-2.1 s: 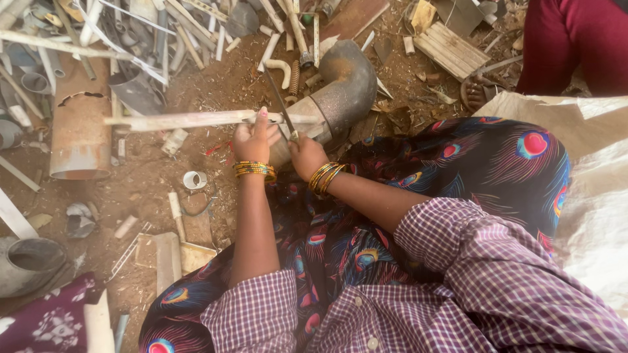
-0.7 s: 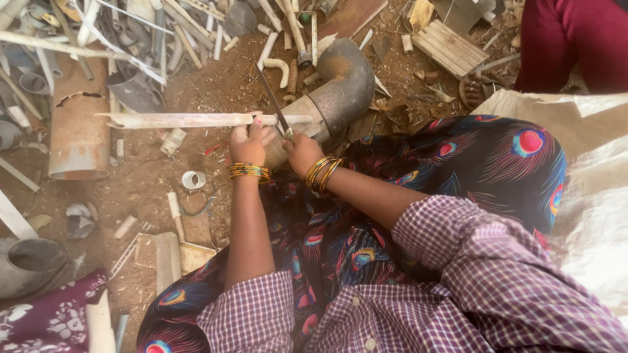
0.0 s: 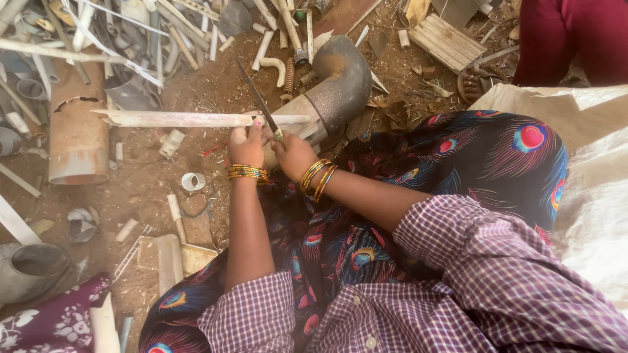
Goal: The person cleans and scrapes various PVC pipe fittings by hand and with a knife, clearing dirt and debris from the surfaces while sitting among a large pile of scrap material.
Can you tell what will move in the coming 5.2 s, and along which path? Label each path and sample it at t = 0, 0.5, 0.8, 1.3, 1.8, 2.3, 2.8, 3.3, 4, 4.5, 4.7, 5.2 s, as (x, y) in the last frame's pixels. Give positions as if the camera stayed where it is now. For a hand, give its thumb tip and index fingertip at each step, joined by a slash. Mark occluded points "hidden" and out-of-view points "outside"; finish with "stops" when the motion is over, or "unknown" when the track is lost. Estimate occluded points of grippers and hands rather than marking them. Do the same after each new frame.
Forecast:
long broken white PVC pipe: (204, 120) (207, 120) (203, 121) (203, 125) (201, 128) (201, 128) (198, 122) (191, 121) (196, 125) (199, 136) (197, 140) (206, 125)
long knife with wrapped handle: (264, 108) (269, 113) (262, 112) (265, 111) (265, 116) (280, 127) (290, 121) (269, 117) (282, 133) (279, 137) (295, 129) (286, 129)
left hand: (258, 120)/(260, 113) (259, 119)/(262, 114) (253, 115)/(259, 119) (250, 121)/(256, 122) (248, 122)/(254, 122) (245, 122)/(249, 120) (257, 115)/(254, 113) (250, 115)/(255, 115) (255, 118)/(251, 118) (249, 119)/(244, 122) (246, 121)/(241, 125) (266, 123)/(259, 119)
right hand: (277, 141)/(282, 141) (277, 143)/(280, 145) (276, 145)/(279, 147) (274, 144)/(278, 141) (273, 147)/(279, 147) (282, 148)/(286, 151) (289, 144)/(292, 145) (277, 149)/(282, 147) (290, 155)/(295, 158) (289, 154)/(292, 154) (293, 151)/(297, 153) (294, 149)/(298, 148)

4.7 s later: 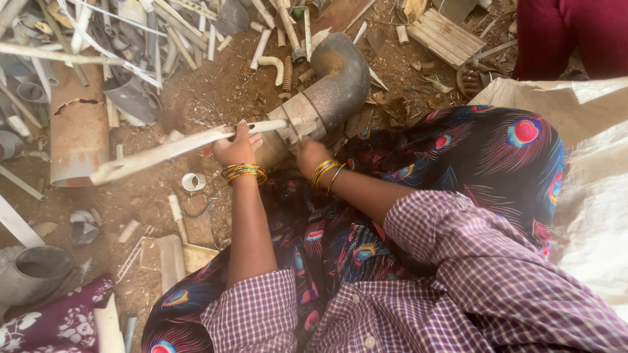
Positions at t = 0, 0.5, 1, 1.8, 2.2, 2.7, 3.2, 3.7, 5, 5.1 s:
long broken white PVC pipe: (194, 142) (202, 126) (188, 138) (188, 139) (183, 133) (186, 134) (180, 139) (185, 129) (181, 91) (183, 91)
long knife with wrapped handle: (292, 127) (283, 127) (288, 133) (277, 132) (277, 130) (276, 131) (291, 126) (265, 139) (269, 115) (271, 116)
left hand: (242, 121)/(237, 125) (262, 123)/(255, 119) (249, 127)/(244, 124) (248, 127)/(242, 122) (249, 126)/(244, 123) (250, 121)/(245, 124) (245, 122)/(243, 126) (244, 118)/(248, 125) (244, 114)/(243, 109) (243, 113)/(246, 113)
right hand: (291, 149)/(295, 151) (292, 147)/(296, 146) (295, 152)/(298, 151) (293, 150)/(296, 153) (289, 151)/(292, 150) (286, 151)/(292, 150) (289, 152)/(293, 154) (280, 154)/(282, 152) (284, 147)/(288, 144) (281, 148)/(283, 145)

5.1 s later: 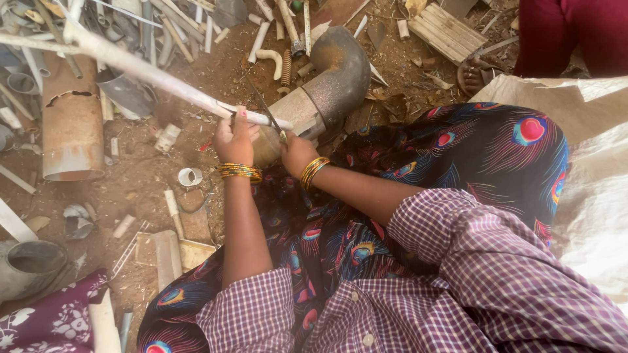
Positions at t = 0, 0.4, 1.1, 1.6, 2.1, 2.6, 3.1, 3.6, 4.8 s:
long broken white PVC pipe: (179, 86) (177, 105) (179, 99) (178, 103) (182, 89) (184, 96) (198, 95) (223, 42) outside
long knife with wrapped handle: (269, 113) (263, 127) (265, 110) (265, 111) (265, 88) (251, 99) (260, 105) hidden hidden
left hand: (241, 110)/(243, 110) (242, 111)/(244, 113) (245, 111)/(242, 109) (242, 112)/(242, 113) (251, 110)/(242, 100) (240, 105)/(236, 93) (235, 104)/(235, 96) (258, 75)/(238, 67) outside
right hand: (279, 145)/(281, 142) (271, 150)/(275, 147) (273, 145)/(279, 144) (270, 145)/(272, 146) (273, 123)/(274, 132) (265, 137)/(266, 145) (286, 148)/(282, 141) (330, 132)/(326, 125) (367, 77)/(369, 72)

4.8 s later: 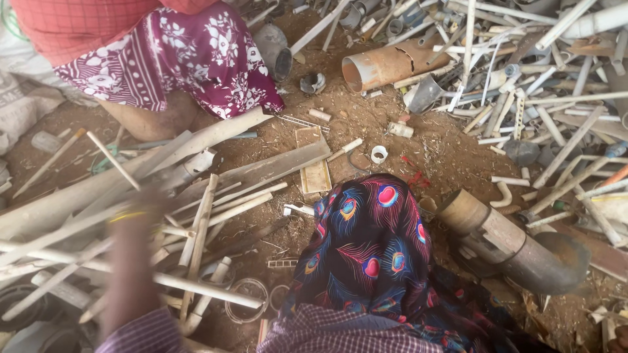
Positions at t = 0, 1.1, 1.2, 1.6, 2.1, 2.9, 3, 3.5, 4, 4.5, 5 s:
long knife with wrapped handle: hidden outside outside outside outside (560, 177) (562, 168) (582, 156) (511, 181) (524, 218) (527, 227)
short tan ribbed hose: (516, 213) (516, 213) (516, 213) (516, 213) (516, 213) (495, 151) (488, 135) (462, 183) (476, 210) (505, 218) (506, 221)
cream curved pipe piece: (505, 195) (505, 195) (505, 195) (505, 195) (505, 195) (493, 135) (490, 123) (460, 157) (474, 181) (503, 186) (509, 196)
left hand: (189, 199)/(174, 185) (433, 242)/(448, 225) (438, 237)/(451, 221) (470, 153)/(464, 147) (535, 214)/(548, 196) (478, 162)/(484, 140) (471, 149)/(474, 132) (437, 186)/(445, 177) (458, 212)/(466, 206) (490, 218)/(488, 216) (486, 230)/(489, 224)
right hand: (593, 303)/(589, 301) outside outside outside (627, 225)/outside (571, 209)/(579, 210) (571, 200)/(577, 193) (572, 187)/(594, 196) (513, 204)/(521, 206) (529, 244)/(538, 248) (533, 254)/(543, 252)

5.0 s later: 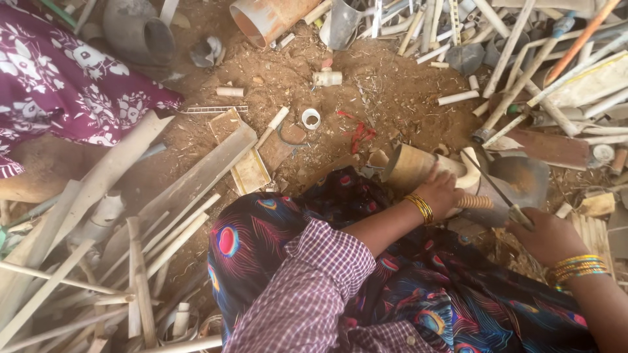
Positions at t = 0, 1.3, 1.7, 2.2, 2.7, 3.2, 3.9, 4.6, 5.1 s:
long knife with wrapped handle: (498, 191) (498, 198) (548, 158) (516, 163) (519, 160) (523, 157) (533, 153) (478, 152) (534, 154)
short tan ribbed hose: (473, 202) (476, 208) (495, 142) (493, 128) (499, 138) (513, 139) (525, 142) (537, 151) (535, 136)
cream curved pipe piece: (471, 175) (477, 184) (479, 187) (495, 195) stops
left hand: (455, 206)/(457, 198) (458, 211)/(465, 195) (496, 166)/(477, 153) (485, 171)/(473, 148) (480, 176)/(473, 157) (486, 177)/(485, 163) (487, 178)/(491, 165) (487, 178)/(495, 165) (487, 136)/(482, 146)
right hand: (508, 224)/(519, 215) (509, 226)/(521, 223) (544, 203)/(545, 210) (518, 201)/(527, 179) (509, 192)/(515, 171) (515, 187)/(524, 179) (515, 188)/(525, 175) (510, 196)/(514, 193) (526, 188)/(527, 186)

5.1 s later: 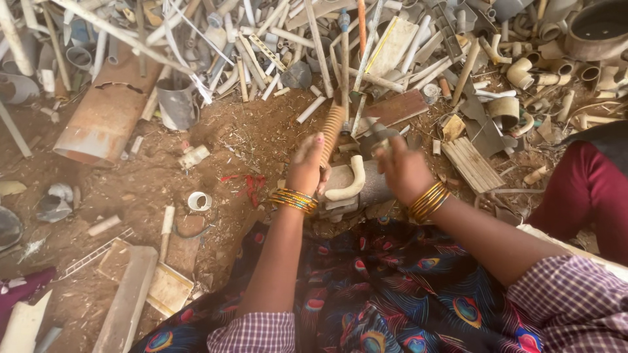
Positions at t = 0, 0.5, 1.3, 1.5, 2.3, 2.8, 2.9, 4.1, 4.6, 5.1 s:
long knife with wrapped handle: (371, 126) (314, 144) (356, 115) (350, 122) (353, 128) (355, 131) (352, 122) (350, 120) (348, 119) (340, 135)
short tan ribbed hose: (330, 135) (342, 135) (340, 142) (335, 140) (341, 141) (327, 139) (326, 144) (283, 149) (287, 148) (314, 161)
left hand: (323, 138)/(329, 145) (318, 143)/(331, 157) (327, 142)/(341, 151) (331, 139)/(346, 147) (317, 142)/(336, 146) (312, 141)/(339, 144) (311, 142)/(335, 146) (302, 152)/(292, 139) (297, 152)/(292, 143) (310, 165)/(309, 145)
right hand: (382, 155)/(384, 152) (365, 169)/(370, 160) (374, 151)/(384, 149) (372, 153)/(382, 151) (368, 163)/(373, 156) (367, 159)/(371, 153) (367, 156)/(373, 153) (371, 157)/(381, 153) (372, 160)/(379, 151) (367, 166)/(377, 159)

